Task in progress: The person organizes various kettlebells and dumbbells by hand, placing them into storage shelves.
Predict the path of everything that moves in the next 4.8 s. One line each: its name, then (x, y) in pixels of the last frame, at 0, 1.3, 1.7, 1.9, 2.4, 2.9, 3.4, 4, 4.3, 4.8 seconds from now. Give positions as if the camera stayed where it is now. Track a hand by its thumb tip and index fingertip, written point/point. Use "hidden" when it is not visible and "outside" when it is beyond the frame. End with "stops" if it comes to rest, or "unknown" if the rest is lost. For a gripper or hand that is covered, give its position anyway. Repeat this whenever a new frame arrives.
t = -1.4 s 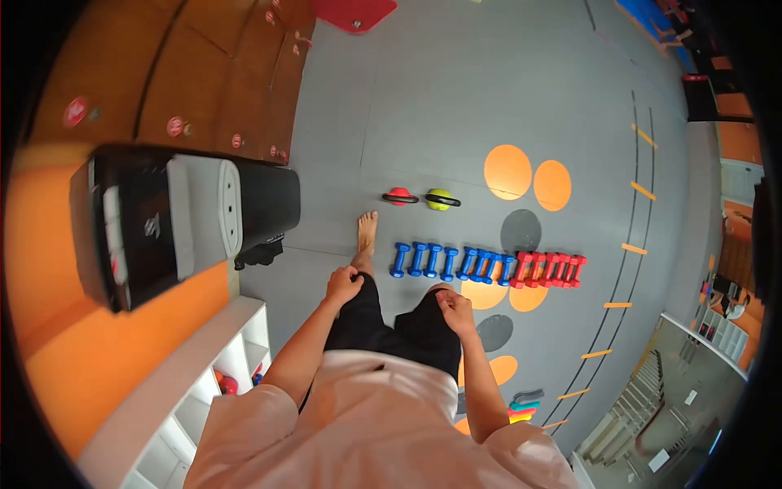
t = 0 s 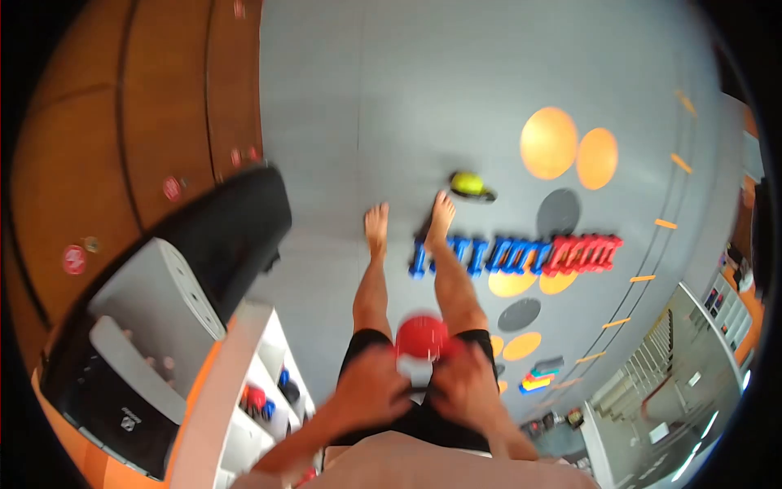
small red kettlebell: (422, 345) outside outside outside outside (317, 478) (279, 388) (233, 373) (229, 373) (225, 370)
left hand: (404, 395)/(405, 379) outside outside outside outside outside/(318, 486) (284, 402)/(288, 397) (243, 381)/(243, 373) stops
right hand: (438, 389)/(442, 379) outside outside outside outside (324, 481)/(317, 475) (279, 402)/(277, 401) (242, 384)/(242, 383) (236, 384)/(234, 382) (231, 385)/(219, 386)

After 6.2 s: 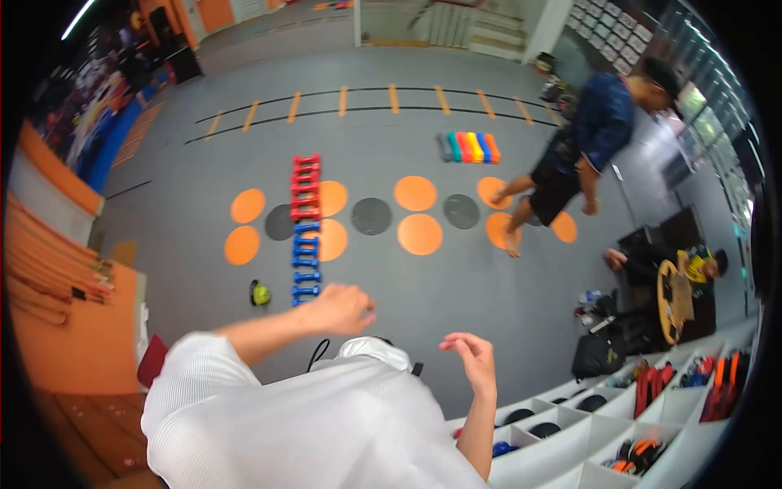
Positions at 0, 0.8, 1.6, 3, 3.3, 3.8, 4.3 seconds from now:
lime green kettlebell: (260, 293) (260, 293) (260, 293) (260, 293) (260, 293) (257, 295) (189, 261)
left hand: (371, 317)/(367, 308) (346, 243)/(348, 242) (304, 362)/(306, 359) (237, 298)/(241, 298) (251, 302)/(251, 302) (257, 305)/(256, 304) (176, 260)/(175, 256)
right hand: (453, 342)/(445, 339) (389, 203)/(383, 209) (305, 268)/(305, 275) (267, 276)/(270, 279) (254, 291)/(251, 286) (260, 298)/(260, 294) (184, 245)/(188, 244)

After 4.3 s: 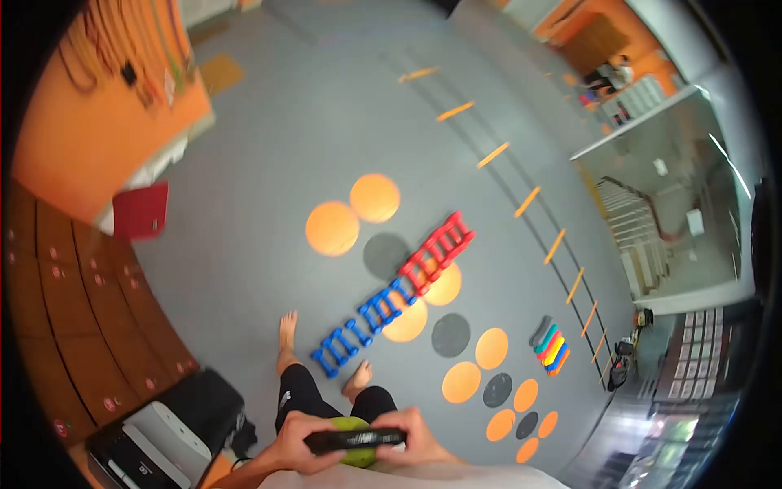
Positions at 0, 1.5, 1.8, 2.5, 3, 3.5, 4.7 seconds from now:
lime green kettlebell: (353, 441) outside outside outside outside outside outside
left hand: (342, 447)/(340, 432) outside outside outside outside outside outside/(399, 484)
right hand: (371, 437)/(371, 425) outside outside outside outside outside outside

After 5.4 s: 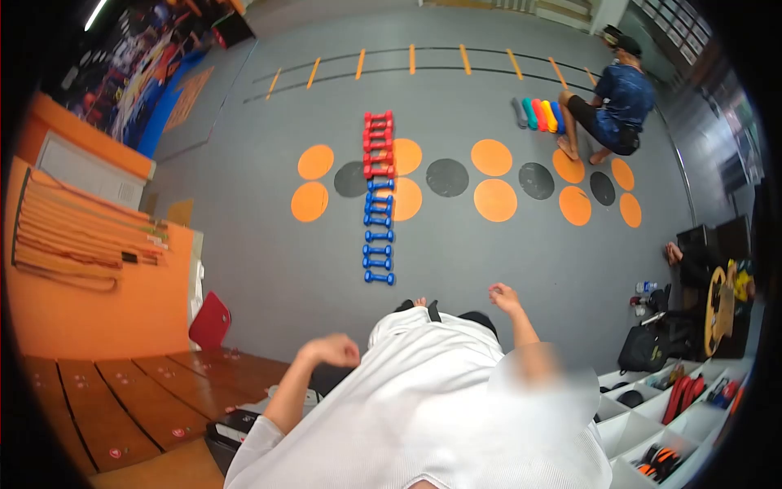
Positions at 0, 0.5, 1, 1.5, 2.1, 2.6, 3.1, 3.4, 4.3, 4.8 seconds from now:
left hand: (359, 366)/(358, 363) (365, 278)/(358, 280) (414, 222)/(409, 228) (355, 118)/(356, 122) (360, 115)/(361, 117) (467, 150)/(468, 149) (489, 170)/(488, 171) (522, 189)/(519, 189) (476, 237)/(474, 235) (413, 273)/(419, 274)
right hand: (493, 293)/(491, 290) (505, 238)/(502, 242) (485, 163)/(484, 167) (472, 118)/(471, 123) (444, 67)/(444, 72) (409, 58)/(409, 64) (387, 73)/(388, 80) (395, 91)/(397, 98) (344, 190)/(348, 195) (370, 201)/(374, 198)

